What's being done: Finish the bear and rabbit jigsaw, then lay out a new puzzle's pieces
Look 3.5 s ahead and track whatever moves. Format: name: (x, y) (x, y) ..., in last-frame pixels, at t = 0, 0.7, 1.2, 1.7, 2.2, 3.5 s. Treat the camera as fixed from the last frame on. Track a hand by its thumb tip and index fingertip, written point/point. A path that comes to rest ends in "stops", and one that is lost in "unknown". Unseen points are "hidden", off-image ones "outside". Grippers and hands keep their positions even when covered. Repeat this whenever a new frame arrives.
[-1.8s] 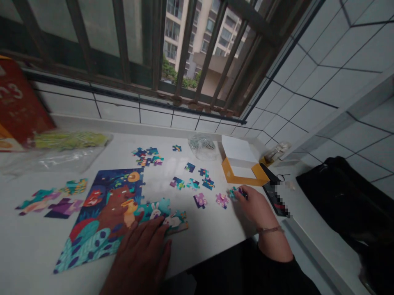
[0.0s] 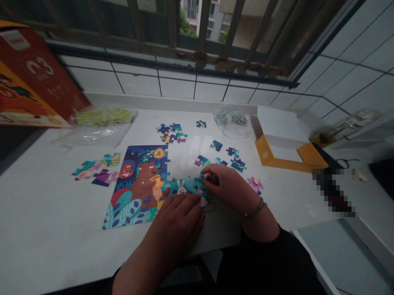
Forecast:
purple and teal frog puzzle piece: (203, 161) (203, 161) (203, 161) (213, 165) (215, 171) (207, 181)
left hand: (201, 212)/(203, 214) (199, 212)/(205, 202) (199, 211)/(205, 201) (197, 210)/(204, 202) (192, 207)/(199, 199) (193, 206)/(199, 198)
right hand: (207, 181)/(202, 175) (243, 151)/(240, 153) (222, 162)/(219, 160) (216, 173)/(212, 169) (215, 179)/(214, 163) (234, 161)/(233, 161)

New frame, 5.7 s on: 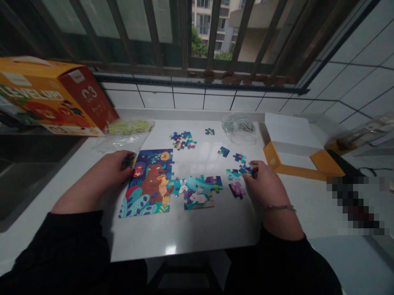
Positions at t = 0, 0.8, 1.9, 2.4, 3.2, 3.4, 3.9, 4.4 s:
yellow leaf puzzle piece: (131, 161) (141, 161) (203, 187) (208, 188) (218, 196) stops
left hand: (132, 161)/(134, 157) (141, 166)/(132, 158) (197, 193)/(197, 186) (201, 197)/(204, 193) (205, 208)/(206, 200) (205, 207)/(207, 200) (203, 205)/(209, 201) (204, 205)/(207, 203)
right hand: (245, 174)/(250, 164) (240, 164)/(245, 156) (207, 192)/(208, 185) (212, 183)/(204, 182) (219, 193)/(213, 188) (219, 195)/(212, 191) (218, 195)/(216, 185) (220, 195)/(222, 190)

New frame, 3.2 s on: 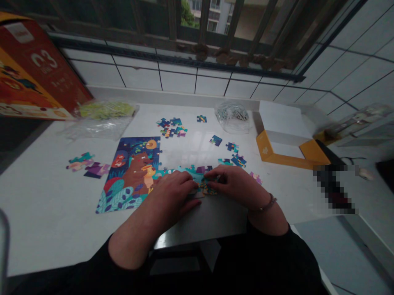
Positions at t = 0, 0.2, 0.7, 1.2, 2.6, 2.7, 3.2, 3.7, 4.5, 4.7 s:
purple rabbit-body puzzle piece: (180, 131) (180, 131) (180, 131) (180, 131) (180, 131) (180, 131) (180, 131) (181, 132) (166, 174) (162, 187)
dark purple and pink puzzle piece: (97, 170) (97, 170) (97, 170) (97, 170) (95, 170) (95, 170) (105, 168) (101, 170) stops
right hand: (209, 184)/(203, 179) (209, 186)/(203, 182) (209, 186)/(207, 176) (211, 186)/(213, 181) (232, 153)/(234, 164) (236, 150)/(237, 162) (230, 152)/(232, 165) (186, 136)/(192, 131) (175, 175)/(171, 166) (173, 193)/(169, 185)

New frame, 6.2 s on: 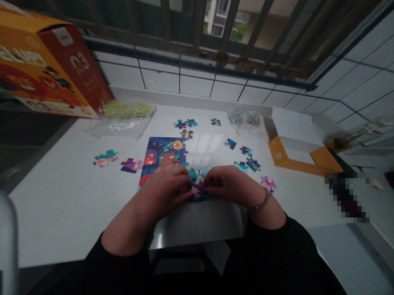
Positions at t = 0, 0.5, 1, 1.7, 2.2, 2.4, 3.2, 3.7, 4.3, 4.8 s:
partly assembled bear and rabbit jigsaw: (171, 158) (171, 158) (171, 158) (171, 158) (169, 162) (167, 165) (173, 163) stops
purple rabbit-body puzzle piece: (198, 189) (197, 190) (197, 189) (192, 206) stops
light turquoise puzzle piece: (240, 166) (240, 166) (240, 166) (240, 166) (243, 164) (237, 161) (235, 161) (233, 159) (228, 157) (212, 164)
left hand: (193, 192)/(191, 189) (193, 192)/(190, 191) (193, 193)/(190, 190) (199, 197)/(200, 178) (193, 205)/(195, 185) (196, 203)/(193, 190) (198, 210)/(201, 187) (202, 199)/(203, 188) (204, 194)/(206, 185) (200, 181)/(198, 166)
right hand: (206, 191)/(204, 189) (205, 194)/(201, 193) (205, 194)/(205, 196) (247, 163)/(245, 161) (242, 168)/(246, 163) (239, 161)/(238, 152) (238, 158)/(236, 157) (240, 159)/(242, 161) (234, 158)/(233, 155) (212, 177)/(215, 176)

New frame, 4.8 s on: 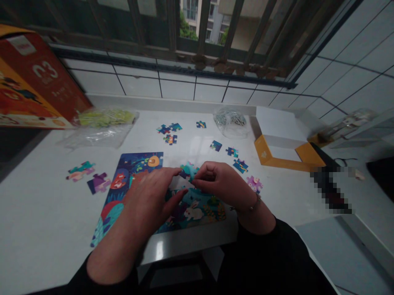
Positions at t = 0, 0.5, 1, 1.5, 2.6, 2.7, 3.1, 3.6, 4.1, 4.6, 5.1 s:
light turquoise puzzle piece: (190, 171) (184, 183) (142, 178) (151, 178) (184, 187) (184, 186) (182, 186) (186, 187) (180, 201) stops
pink and purple flower puzzle piece: (231, 185) (231, 185) (231, 185) (231, 185) (229, 174) (228, 170) (234, 158) (220, 166) (216, 166) (211, 176) (211, 175)
left hand: (182, 189)/(180, 173) (178, 188)/(178, 183) (132, 181)/(136, 180) (143, 184)/(141, 185) (178, 192)/(181, 185) (177, 191)/(181, 185) (176, 191)/(179, 186) (176, 191)/(176, 194) (179, 202)/(185, 203) stops
right hand: (192, 184)/(197, 183) (188, 198)/(195, 201) (192, 187)/(196, 193) (235, 146)/(237, 159) (228, 178)/(233, 177) (228, 174)/(232, 172) (231, 162)/(235, 158) (223, 164)/(225, 165) (220, 163)/(218, 160) (217, 174)/(214, 172) (238, 153)/(236, 152)

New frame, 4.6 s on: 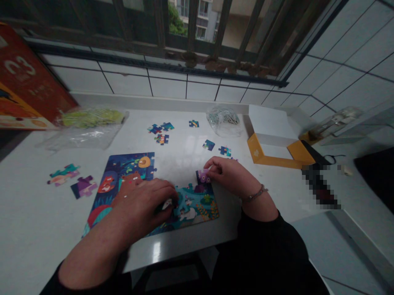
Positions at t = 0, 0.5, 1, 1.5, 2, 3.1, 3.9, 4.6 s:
pink and purple flower puzzle piece: (203, 176) (203, 176) (203, 176) (203, 175) (205, 176) (206, 181) (232, 156) hidden
dark purple and pink puzzle piece: (84, 187) (84, 187) (84, 187) (84, 187) (84, 187) (84, 187) (82, 186) (73, 185)
left hand: (166, 205)/(174, 204) (167, 205)/(175, 202) (167, 204)/(180, 199) (167, 205)/(181, 199) (168, 205)/(180, 198) (167, 208)/(178, 200) (88, 184)/(79, 178) (89, 181)/(84, 190)
right hand: (209, 174)/(206, 173) (230, 152)/(228, 152) (236, 162)/(227, 163) (212, 180)/(201, 181) (202, 187)/(202, 176) (206, 186)/(205, 184) (234, 155)/(241, 142) (226, 150)/(227, 146)

